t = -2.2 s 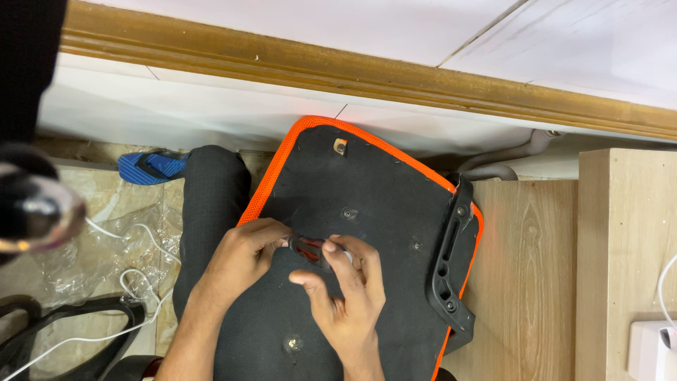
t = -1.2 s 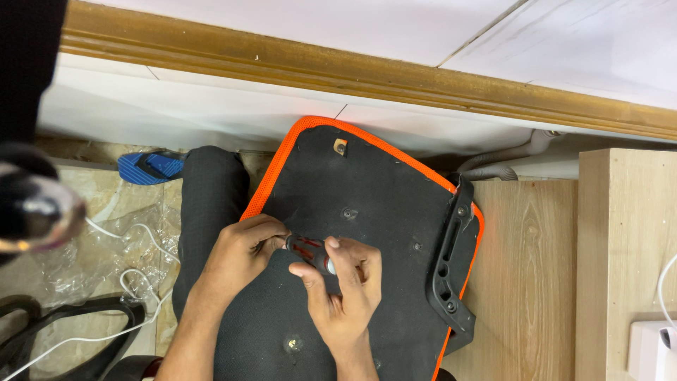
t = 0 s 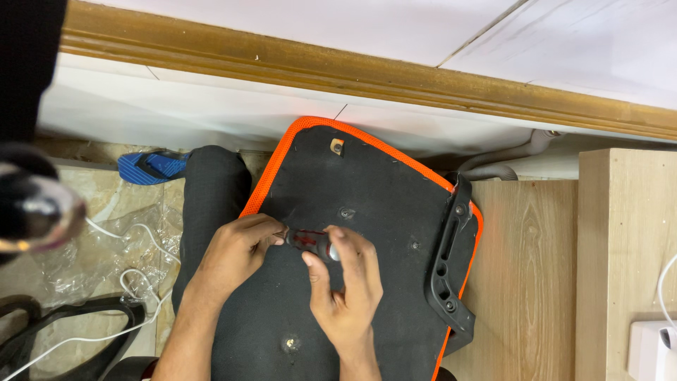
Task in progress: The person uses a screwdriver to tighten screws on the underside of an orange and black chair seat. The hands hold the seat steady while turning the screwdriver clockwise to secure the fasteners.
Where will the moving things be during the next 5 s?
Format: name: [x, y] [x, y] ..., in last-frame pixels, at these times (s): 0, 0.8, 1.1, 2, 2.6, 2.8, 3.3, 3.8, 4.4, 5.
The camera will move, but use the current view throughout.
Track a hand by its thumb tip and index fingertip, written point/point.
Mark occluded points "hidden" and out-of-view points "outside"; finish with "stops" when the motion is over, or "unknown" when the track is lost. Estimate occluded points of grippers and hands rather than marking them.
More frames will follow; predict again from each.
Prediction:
black and red screwdriver: [310, 242] [317, 245] [309, 241] [311, 249] [297, 254] [292, 254] [306, 252] [314, 249] [319, 247] [310, 258]
right hand: [307, 257]/[334, 229] [320, 261]/[338, 224] [298, 258]/[326, 222] [311, 264]/[335, 234] [293, 272]/[307, 235] [290, 274]/[300, 237] [306, 271]/[324, 234] [317, 266]/[338, 233] [320, 264]/[346, 227] [310, 277]/[332, 241]

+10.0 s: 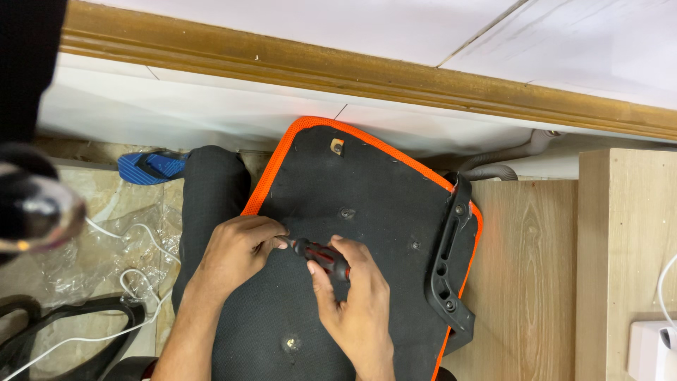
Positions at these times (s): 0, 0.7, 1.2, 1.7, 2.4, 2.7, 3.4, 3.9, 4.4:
left hand: [278, 238]/[282, 234] [279, 241]/[281, 232] [269, 236]/[279, 231] [266, 236]/[281, 233] [272, 239]/[283, 237] [265, 249]/[286, 239] [269, 239]/[279, 232] [277, 238]/[281, 232] [277, 241]/[280, 232]
right hand: [310, 265]/[339, 238] [315, 265]/[349, 235] [311, 275]/[344, 246] [310, 279]/[355, 236] [325, 267]/[357, 233] [325, 275]/[335, 235] [309, 277]/[335, 236] [338, 270]/[357, 240] [321, 272]/[343, 256]

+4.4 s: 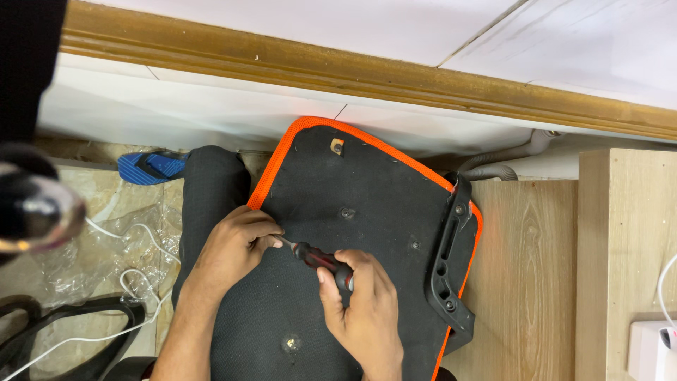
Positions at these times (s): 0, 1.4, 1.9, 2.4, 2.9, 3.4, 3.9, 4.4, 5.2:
right hand: [319, 272]/[342, 256] [317, 277]/[331, 252] [325, 276]/[332, 254] [315, 266]/[341, 249] [328, 261]/[356, 245] [332, 262]/[363, 241] [325, 277]/[348, 251] [317, 285]/[333, 260] [324, 277]/[341, 249]

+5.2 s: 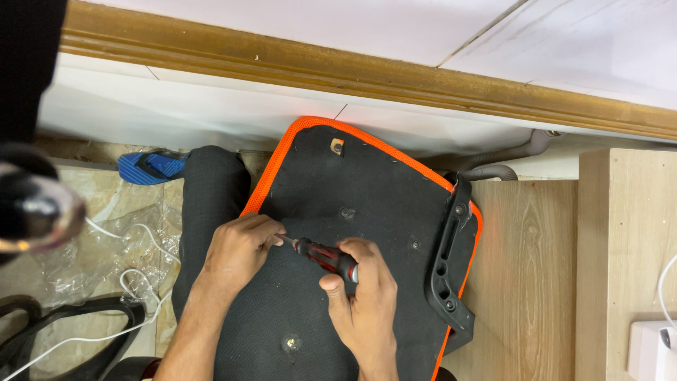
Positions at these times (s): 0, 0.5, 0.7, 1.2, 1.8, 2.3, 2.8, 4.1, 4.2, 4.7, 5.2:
black and red screwdriver: [324, 256] [315, 267] [327, 259] [334, 252] [323, 262] [318, 261] [330, 253] [327, 260] [323, 260] [329, 253] [327, 264]
left hand: [276, 234]/[280, 230] [272, 237]/[282, 232] [276, 238]/[282, 234] [278, 236]/[283, 234] [279, 238]/[280, 234] [282, 240]/[284, 235] [284, 239]/[285, 234] [288, 244]/[292, 238] [283, 244]/[290, 240] [284, 241]/[287, 237] [277, 238]/[281, 234]
right hand: [324, 277]/[341, 249] [303, 290]/[328, 257] [322, 274]/[348, 251] [336, 261]/[365, 240] [315, 279]/[339, 242] [317, 279]/[339, 255] [333, 261]/[355, 246] [323, 272]/[354, 250] [323, 269]/[346, 253] [334, 261]/[356, 241] [319, 276]/[346, 238]

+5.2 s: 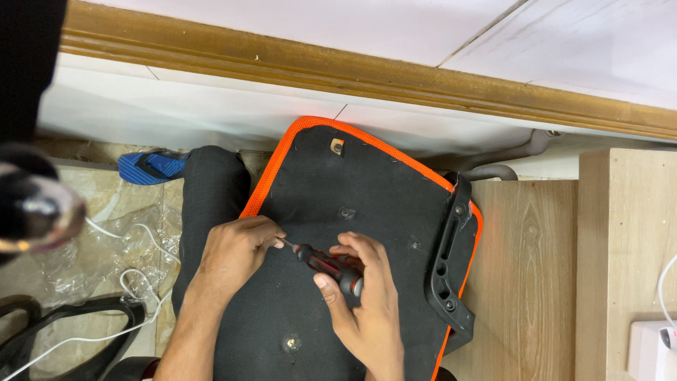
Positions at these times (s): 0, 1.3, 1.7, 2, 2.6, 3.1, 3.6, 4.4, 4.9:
black and red screwdriver: [327, 265] [323, 262] [321, 260] [326, 260] [323, 261] [316, 257] [313, 264] [319, 263] [317, 259]
right hand: [319, 277]/[346, 238] [318, 279]/[340, 243] [325, 277]/[338, 254] [321, 277]/[343, 241] [321, 279]/[335, 244] [321, 275]/[330, 255] [318, 285]/[327, 259] [310, 282]/[335, 246] [318, 278]/[335, 252]

